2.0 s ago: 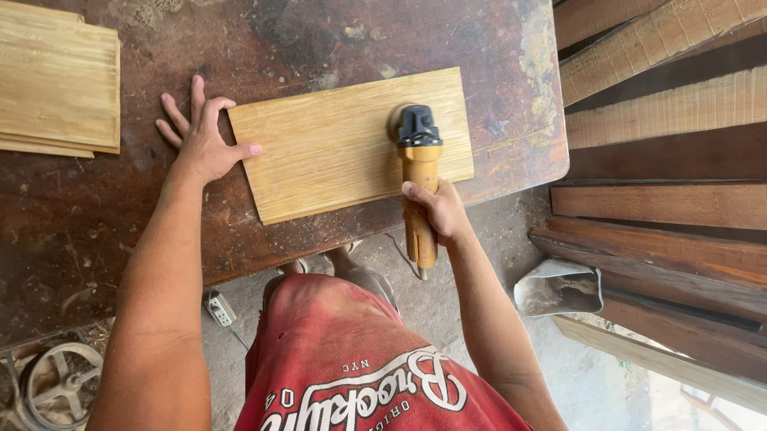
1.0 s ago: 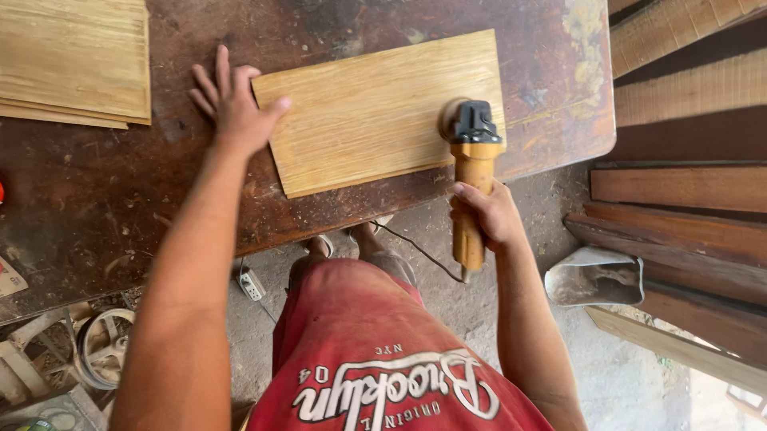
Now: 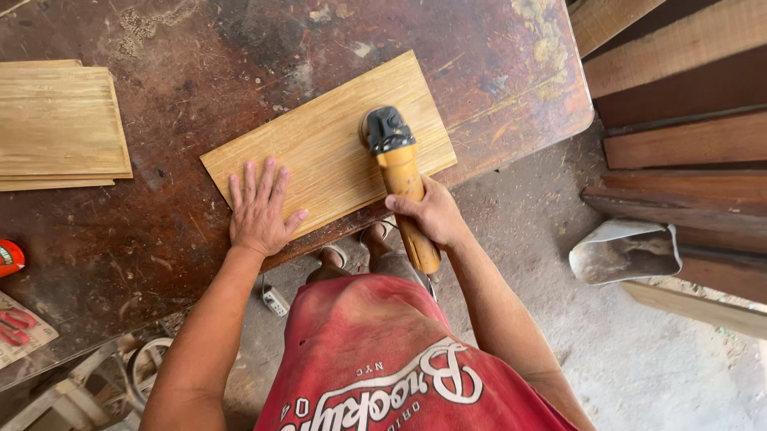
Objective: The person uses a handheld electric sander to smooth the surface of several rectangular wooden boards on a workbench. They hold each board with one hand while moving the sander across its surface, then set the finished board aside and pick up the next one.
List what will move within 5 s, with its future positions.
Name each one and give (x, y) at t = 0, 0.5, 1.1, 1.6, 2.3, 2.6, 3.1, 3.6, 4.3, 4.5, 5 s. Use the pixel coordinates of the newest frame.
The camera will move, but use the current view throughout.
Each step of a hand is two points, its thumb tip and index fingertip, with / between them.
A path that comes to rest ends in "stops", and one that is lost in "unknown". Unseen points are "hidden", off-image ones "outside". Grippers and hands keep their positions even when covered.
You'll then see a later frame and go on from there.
yellow and black electric sander: (401, 180) (420, 161) (382, 189) (278, 261) (295, 232) (273, 227) (401, 164) (384, 189) (261, 252) (269, 259) (306, 251)
light rectangular wooden board: (336, 148) (334, 139) (319, 148) (308, 156) (298, 165) (299, 158) (308, 159) (314, 164) (286, 166) (284, 167) (291, 169)
left hand: (304, 209)/(283, 164) (306, 207)/(279, 164) (301, 204)/(269, 158) (200, 181)/(188, 148) (187, 178)/(186, 150) (204, 185)/(176, 148) (220, 199)/(178, 152) (209, 190)/(182, 152) (202, 184)/(182, 152) stops
right hand: (390, 196)/(398, 188) (405, 182)/(414, 173) (372, 207)/(379, 202) (271, 289)/(283, 273) (286, 250)/(294, 246) (265, 247)/(279, 237) (385, 174)/(393, 172) (372, 207)/(379, 203) (255, 278)/(270, 266) (261, 284)/(275, 270) (295, 268)/(308, 260)

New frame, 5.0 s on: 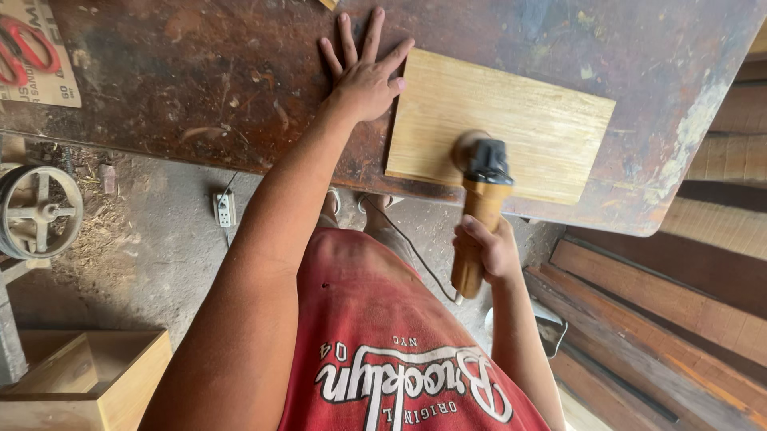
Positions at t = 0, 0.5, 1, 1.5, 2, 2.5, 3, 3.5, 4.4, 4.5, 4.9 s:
yellow and black electric sander: (482, 210) (430, 164) (505, 164) (593, 183) (474, 160) (500, 140) (585, 167) (464, 145) (463, 149) (469, 143) (466, 143)
light rectangular wooden board: (500, 129) (497, 122) (502, 120) (503, 122) (510, 118) (507, 118) (508, 119) (509, 117) (508, 119) (510, 116) (512, 124)
left hand: (401, 79)/(408, 40) (402, 54)/(402, 39) (407, 116)/(410, 35) (412, 120)/(409, 40) (403, 157)/(376, 62) (405, 156)/(378, 61) (409, 156)/(383, 63) stops
right hand: (466, 218)/(465, 216) (417, 185)/(423, 179) (489, 176)/(491, 175) (581, 185)/(572, 184) (464, 184)/(466, 173) (485, 154)/(488, 150) (573, 167)/(564, 167) (455, 164)/(459, 159) (452, 167)/(457, 164) (457, 162)/(462, 160) (454, 155)/(457, 151)

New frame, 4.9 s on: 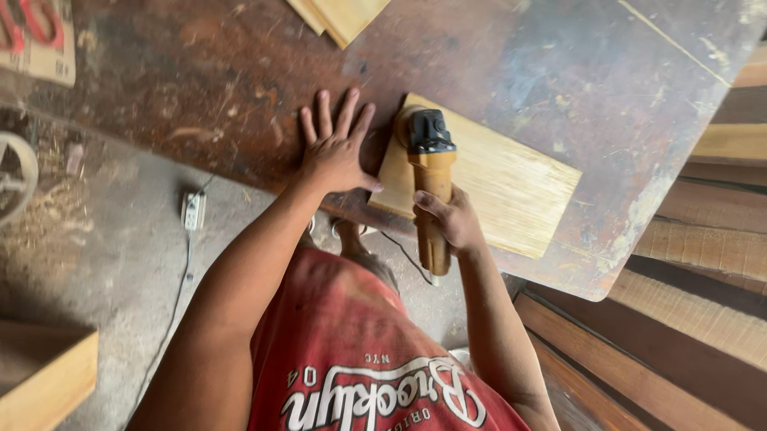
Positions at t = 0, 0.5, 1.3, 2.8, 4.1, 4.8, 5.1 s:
yellow and black electric sander: (431, 186) (506, 196) (418, 152) (565, 206) (534, 252) (482, 241) (410, 219)
light rectangular wooden board: (476, 176) (476, 175) (479, 178) (491, 172) (493, 175) (476, 164) (475, 169)
left hand: (377, 191)/(367, 102) (376, 189)/(365, 100) (371, 185)/(361, 94) (451, 178)/(462, 118) (450, 177)/(460, 121) (423, 140)/(439, 103) (376, 103)/(389, 71)
right hand: (418, 194)/(423, 192) (495, 199)/(492, 200) (404, 162)/(408, 162) (560, 206)/(549, 207) (524, 257)/(522, 254) (469, 248)/(468, 244) (394, 236)/(401, 231)

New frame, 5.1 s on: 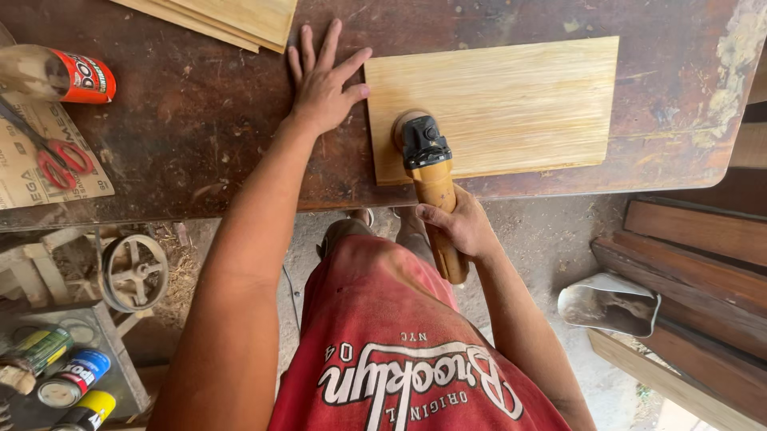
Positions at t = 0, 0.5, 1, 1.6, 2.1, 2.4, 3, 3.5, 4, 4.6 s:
yellow and black electric sander: (433, 189) (408, 199) (477, 188) (402, 214) (458, 196) (392, 174) (404, 179) (484, 169) (413, 149) (524, 134)
light rectangular wooden board: (491, 110) (479, 111) (476, 111) (473, 104) (476, 110) (475, 112) (472, 113) (475, 110) (481, 114) (471, 114)
left hand: (369, 91)/(368, 55) (369, 93)/(368, 56) (367, 94)/(367, 52) (369, 116)/(361, 43) (363, 92)/(363, 52) (349, 86)/(366, 58) (344, 88)/(365, 61) (347, 86)/(368, 58) (337, 88)/(361, 63) (368, 115)/(354, 58)
right hand: (421, 211)/(429, 203) (392, 217)/(400, 212) (463, 197)/(467, 197) (389, 235)/(400, 223) (442, 211)/(446, 207) (383, 197)/(393, 181) (390, 202)/(400, 188) (471, 181)/(476, 178) (400, 174)/(410, 162) (510, 141)/(513, 144)

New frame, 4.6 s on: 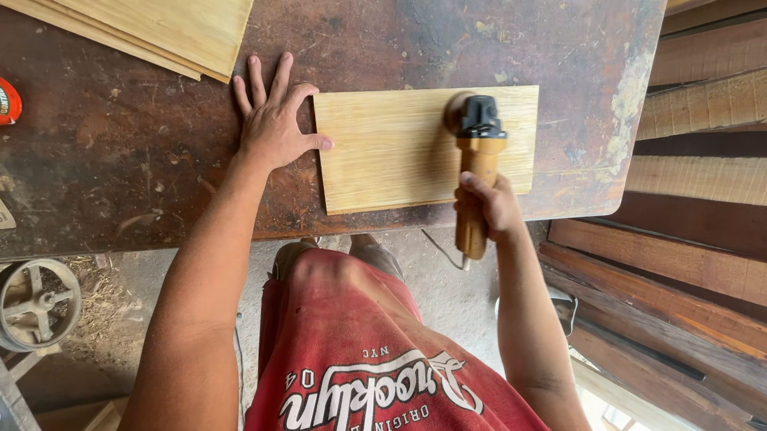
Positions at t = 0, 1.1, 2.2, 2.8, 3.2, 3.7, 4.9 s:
yellow and black electric sander: (477, 168) (411, 155) (519, 133) (566, 146) (516, 149) (431, 165) (382, 228)
light rectangular wooden board: (428, 148) (423, 144) (477, 125) (477, 123) (468, 118) (450, 127) (435, 139)
left hand: (329, 150)/(313, 95) (335, 191)/(277, 118) (426, 138)/(404, 77) (423, 135)/(399, 79) (404, 144)/(391, 90) (345, 139)/(329, 84) (332, 127)/(323, 89)
right hand: (465, 175)/(467, 176) (401, 172)/(407, 170) (512, 140)/(509, 140) (552, 147)/(544, 152) (507, 159)/(504, 159) (418, 182)/(423, 181) (371, 245)/(379, 232)

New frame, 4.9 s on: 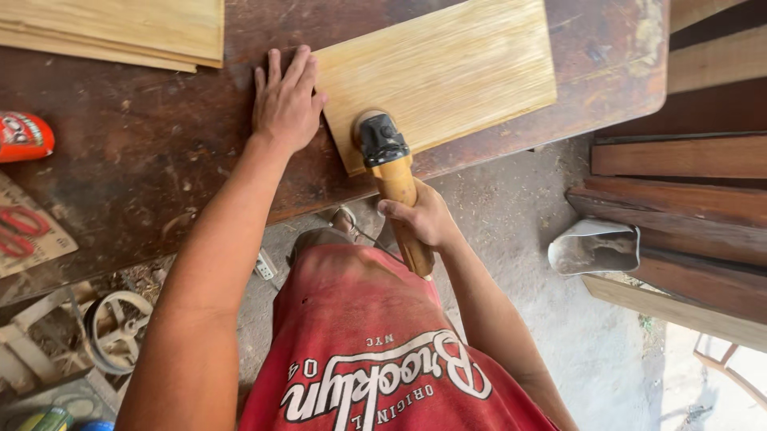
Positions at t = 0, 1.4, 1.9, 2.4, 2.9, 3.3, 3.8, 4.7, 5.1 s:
yellow and black electric sander: (394, 186) (642, 143) (646, 228) (623, 249) (637, 231) (639, 230) (653, 213) outside outside
light rectangular wooden board: (434, 81) (487, 81) (453, 87) (494, 121) (413, 26) (384, 42) (221, 18) (156, 17) (156, 17)
left hand: (328, 94)/(311, 56) (600, 241)/(616, 235) (433, 106)/(408, 49) (432, 206)/(464, 147) (351, 68)/(323, 60) (322, 95)/(306, 97) (256, 138)/(248, 120) (318, 186)/(303, 174) (423, 302)/(410, 297)
right hand: (385, 204)/(393, 191) (629, 159)/(617, 156) (645, 236)/(628, 226) (623, 241)/(603, 237) (643, 231)/(613, 225) (648, 227)/(616, 221) (657, 194)/(615, 191) outside (687, 13)/outside

